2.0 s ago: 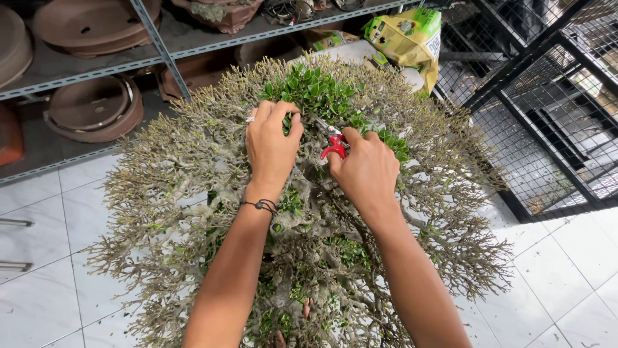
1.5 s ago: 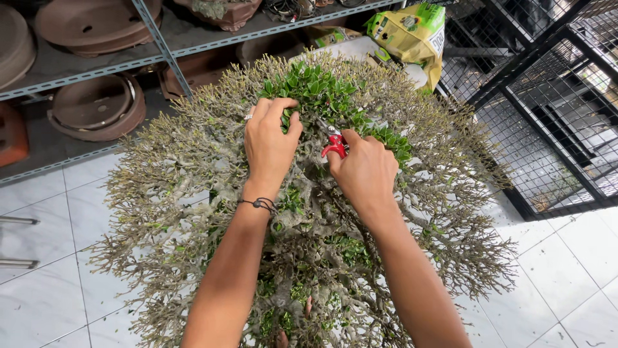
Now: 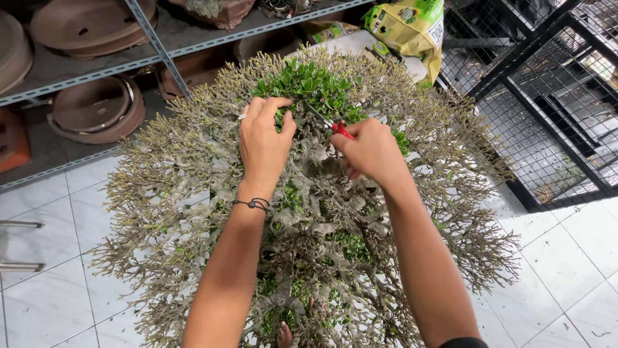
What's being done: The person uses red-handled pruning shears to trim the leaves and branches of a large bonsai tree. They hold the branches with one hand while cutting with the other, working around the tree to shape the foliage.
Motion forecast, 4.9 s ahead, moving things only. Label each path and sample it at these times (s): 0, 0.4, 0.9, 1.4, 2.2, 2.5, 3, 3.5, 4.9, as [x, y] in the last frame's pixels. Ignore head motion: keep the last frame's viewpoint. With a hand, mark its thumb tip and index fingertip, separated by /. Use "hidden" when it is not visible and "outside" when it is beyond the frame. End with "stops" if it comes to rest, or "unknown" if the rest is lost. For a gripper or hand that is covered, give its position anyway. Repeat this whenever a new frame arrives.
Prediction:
red-handled pruning shears: [336, 128] [335, 120] [336, 129] [333, 129] [337, 124] [333, 122] [334, 121] [330, 117] [341, 119]
left hand: [285, 114]/[289, 105] [286, 114]/[289, 105] [284, 114]/[293, 100] [283, 115]/[291, 103] [283, 116]/[288, 110] [282, 115]/[287, 110] [283, 116]/[288, 107] [283, 117]/[289, 98] [302, 102]/[305, 98]
right hand: [338, 143]/[333, 151] [336, 136]/[337, 149] [330, 128]/[332, 150] [332, 127]/[331, 149] [329, 131]/[337, 141] [324, 134]/[337, 131] [332, 133]/[342, 126] [332, 129]/[340, 115] [340, 131]/[349, 121]

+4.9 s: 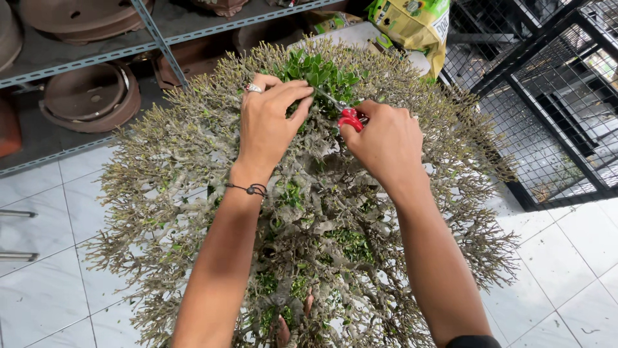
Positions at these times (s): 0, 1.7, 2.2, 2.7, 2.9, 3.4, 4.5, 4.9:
red-handled pruning shears: [348, 115] [438, 262] outside outside outside outside outside outside
left hand: [307, 97]/[311, 93] [183, 186]/[171, 175] unknown
right hand: [346, 128]/[355, 118] [423, 263]/[423, 290] outside outside outside outside outside outside

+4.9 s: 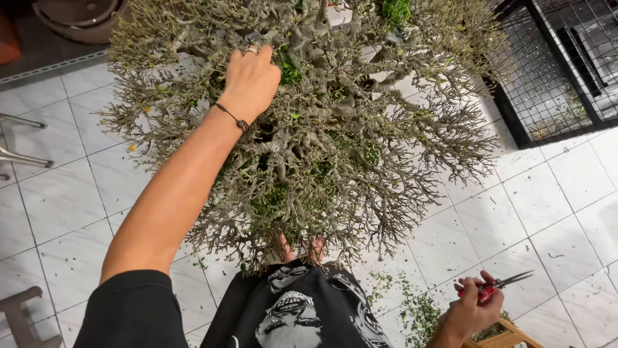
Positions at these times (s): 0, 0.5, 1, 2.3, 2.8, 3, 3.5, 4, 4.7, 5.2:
red-handled pruning shears: [489, 288] [474, 269] [468, 269] [454, 260] [454, 259] [455, 261] [448, 258] [436, 244] [404, 214] [407, 232]
left hand: [265, 88]/[263, 90] [277, 110]/[277, 108] [275, 109]/[273, 108] [245, 104]/[242, 107] [257, 112]/[257, 106] [255, 114]/[256, 108] [254, 116]/[255, 114] [200, 181]/[203, 186] [204, 226]/[199, 217] [258, 180]/[249, 174]
right hand: [472, 279]/[483, 275] [458, 265]/[470, 256] [453, 262]/[465, 254] [441, 256]/[453, 246] [440, 256]/[453, 245] [441, 258]/[455, 247] [437, 254]/[450, 243] [424, 245]/[439, 233] [390, 214]/[401, 198] [396, 231]/[406, 215]

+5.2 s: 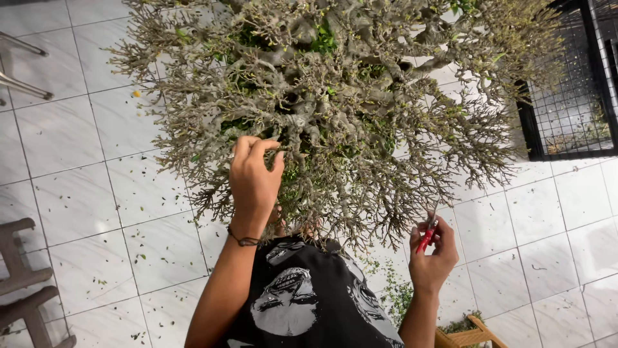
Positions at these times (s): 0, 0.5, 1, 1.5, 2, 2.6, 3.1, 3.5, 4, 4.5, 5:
red-handled pruning shears: [429, 232] [435, 232] [354, 210] [310, 178] [311, 176] [333, 193] [384, 215] [485, 235] [354, 236] [348, 225] [347, 222]
left hand: [282, 152]/[274, 144] [278, 151]/[273, 146] [280, 156]/[277, 147] [277, 152]/[275, 145] [276, 153]/[274, 146] [266, 147]/[262, 148] [218, 161]/[199, 141] [279, 208]/[279, 203] [332, 205]/[319, 191] [326, 205]/[322, 189] [324, 204]/[322, 188]
right hand: [417, 229]/[430, 214] [423, 231]/[438, 218] [355, 214]/[347, 232] [306, 183]/[315, 204] [307, 183]/[310, 199] [324, 194]/[327, 219] [383, 220]/[366, 221] [458, 233]/[467, 217] [345, 234]/[340, 259] [339, 220]/[333, 241] [339, 215]/[336, 235]

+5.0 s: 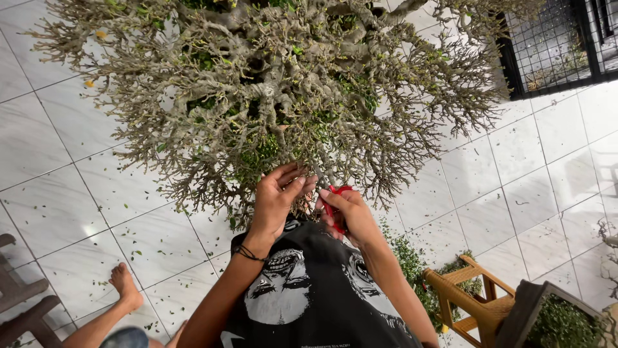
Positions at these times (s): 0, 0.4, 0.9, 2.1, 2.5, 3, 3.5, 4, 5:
red-handled pruning shears: [330, 195] [345, 192] [353, 189] [363, 173] [362, 167] [404, 181] [393, 161] [382, 137] [422, 185]
left hand: [304, 180]/[300, 162] [314, 187]/[307, 192] [334, 174]/[331, 151] [342, 173]/[331, 145] [346, 178]/[332, 148] [343, 168]/[332, 136] [341, 170]/[333, 136] [339, 177]/[331, 152] [331, 124]/[323, 131]
right hand: [320, 190]/[320, 210] [331, 194]/[340, 196] [343, 189]/[348, 182] [363, 178]/[370, 156] [360, 168]/[367, 152] [406, 185]/[410, 159] [370, 136]/[375, 129] [400, 147]/[396, 125] [408, 188]/[426, 170]

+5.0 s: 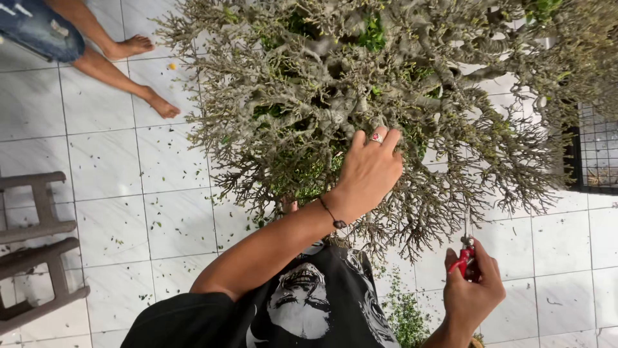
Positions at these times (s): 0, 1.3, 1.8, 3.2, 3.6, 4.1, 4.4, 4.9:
red-handled pruning shears: [466, 253] [420, 291] [487, 178] [473, 119] [470, 120] [468, 119] [467, 119] [486, 125]
left hand: [392, 169]/[383, 173] [240, 200]/[236, 183] [392, 162]/[404, 140] [439, 123]/[494, 90] [440, 119]/[494, 87] [438, 120]/[495, 88] [438, 119]/[492, 87] [458, 129]/[506, 96]
right hand: [450, 252]/[474, 240] [429, 282]/[425, 284] [476, 181]/[500, 168] [465, 129]/[481, 116] [464, 126]/[474, 112] [462, 127]/[474, 115] [460, 126]/[472, 113] [480, 132]/[493, 125]

